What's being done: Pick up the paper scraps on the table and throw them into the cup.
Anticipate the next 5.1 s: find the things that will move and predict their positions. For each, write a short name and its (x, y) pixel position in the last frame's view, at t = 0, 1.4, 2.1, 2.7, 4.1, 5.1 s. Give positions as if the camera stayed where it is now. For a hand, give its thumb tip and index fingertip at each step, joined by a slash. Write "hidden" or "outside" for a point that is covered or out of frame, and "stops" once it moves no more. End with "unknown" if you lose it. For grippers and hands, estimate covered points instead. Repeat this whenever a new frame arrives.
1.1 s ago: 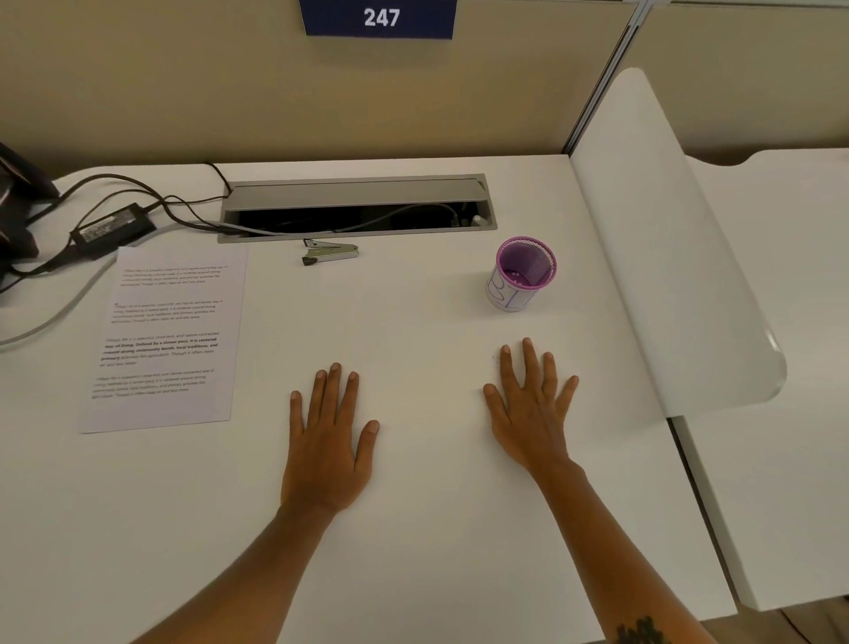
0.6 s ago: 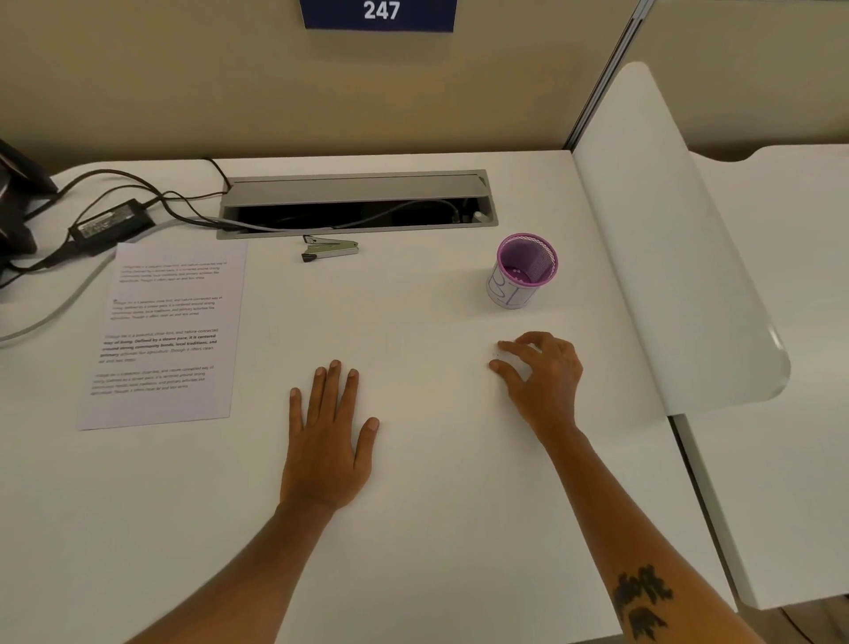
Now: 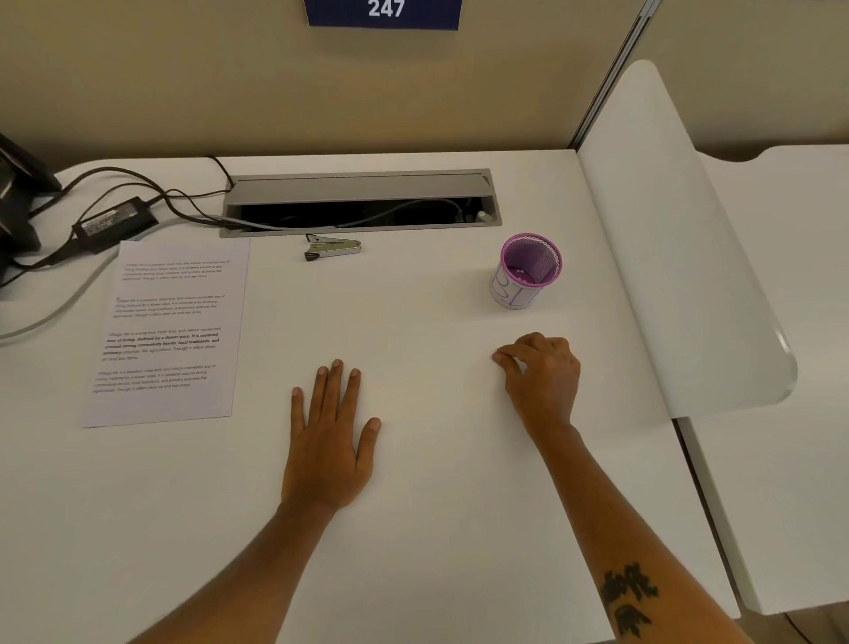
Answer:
tiny paper scrap: (495, 353) (534, 260) hidden hidden hidden hidden
tiny paper scrap: hidden (502, 355) (502, 355) hidden (491, 345) (544, 263)
right hand: (502, 355)/(504, 354) (550, 257)/(547, 269) (521, 356)/(527, 341) (492, 375)/(506, 350) (505, 342)/(499, 351) (554, 261)/(549, 257)

